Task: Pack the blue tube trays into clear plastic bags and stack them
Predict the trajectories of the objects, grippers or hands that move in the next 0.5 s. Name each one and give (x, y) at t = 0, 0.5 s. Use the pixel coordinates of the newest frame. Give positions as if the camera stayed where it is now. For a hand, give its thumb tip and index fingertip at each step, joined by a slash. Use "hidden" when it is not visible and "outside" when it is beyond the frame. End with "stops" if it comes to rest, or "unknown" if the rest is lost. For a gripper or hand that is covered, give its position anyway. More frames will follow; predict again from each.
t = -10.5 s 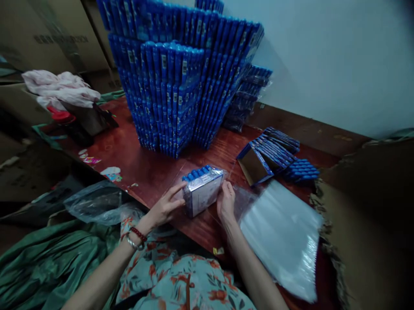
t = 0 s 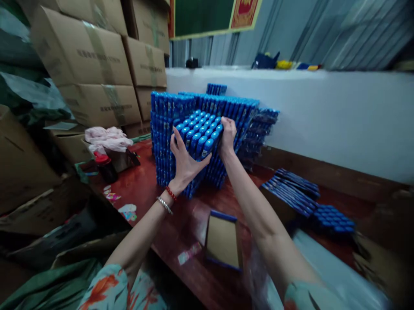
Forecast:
bunch of blue tubes: (199, 134) (229, 233)
left hand: (211, 155)/(173, 127) (244, 268)/(213, 239)
right hand: (225, 118)/(221, 120) (238, 212)/(234, 211)

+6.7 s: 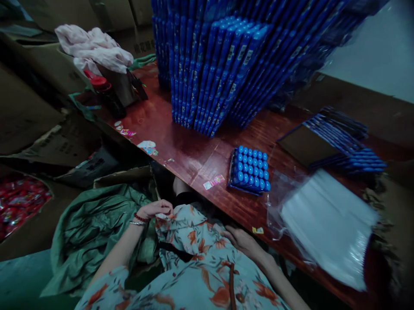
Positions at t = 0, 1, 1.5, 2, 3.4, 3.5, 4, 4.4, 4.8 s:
clear plastic bag: hidden hidden hidden (340, 220) (298, 218) (313, 217) (353, 200) (331, 175) (282, 152)

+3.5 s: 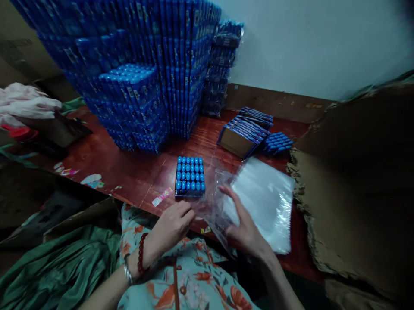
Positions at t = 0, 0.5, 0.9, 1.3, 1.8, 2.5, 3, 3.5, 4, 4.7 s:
blue-edged cardboard tray: (190, 183) (190, 183) (190, 183) (190, 183) (190, 183) (184, 228) (187, 228) (184, 224) (184, 224) (181, 222)
bunch of blue tubes: (190, 176) (190, 176) (190, 176) (190, 176) (190, 176) (183, 224) (186, 224) (183, 219) (183, 218) (180, 210)
clear plastic bag: (217, 207) (196, 191) (174, 179) (173, 163) (189, 132) (179, 174) (179, 175) (181, 176) (183, 193) (181, 206)
left hand: (193, 216)/(191, 222) (179, 184)/(171, 184) (156, 178)/(147, 177) (138, 150)/(139, 148) (168, 149)/(168, 154) (161, 200)/(164, 199) (166, 201)/(168, 201) (166, 196)/(166, 199) (157, 237)/(166, 235) (149, 247)/(157, 248)
right hand: (217, 219)/(219, 189) (206, 177)/(206, 182) (189, 178)/(195, 180) (207, 160)/(207, 163) (205, 142)/(203, 148) (195, 189)/(191, 190) (195, 191)/(194, 193) (199, 194)/(199, 194) (207, 223)/(205, 228) (209, 224)/(209, 231)

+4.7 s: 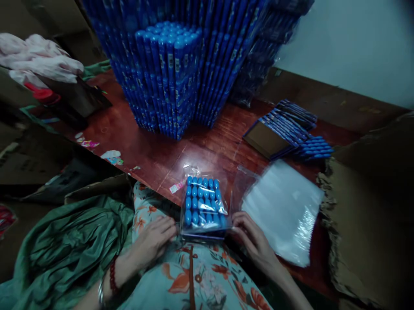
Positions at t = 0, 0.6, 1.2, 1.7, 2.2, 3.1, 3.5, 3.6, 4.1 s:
blue-edged cardboard tray: (204, 217) (209, 169) (210, 167) (208, 168) (208, 167) (203, 167) (201, 164) (204, 167) (208, 168)
bunch of blue tubes: (204, 205) (210, 158) (211, 153) (207, 152) (207, 151) (203, 156) (201, 155) (204, 157) (207, 154)
clear plastic bag: (204, 200) (208, 151) (207, 149) (203, 154) (210, 148) (207, 161) (207, 160) (210, 162) (208, 164)
left hand: (170, 235)/(177, 236) (192, 141)/(177, 117) (197, 117)/(201, 117) (197, 121)/(203, 126) (185, 118)/(194, 127) (211, 187)/(222, 188) (204, 189)/(213, 190) (197, 188)/(206, 191) (191, 180)/(194, 179)
right hand: (237, 227)/(235, 233) (252, 140)/(254, 143) (235, 130)/(233, 120) (202, 114)/(200, 117) unknown

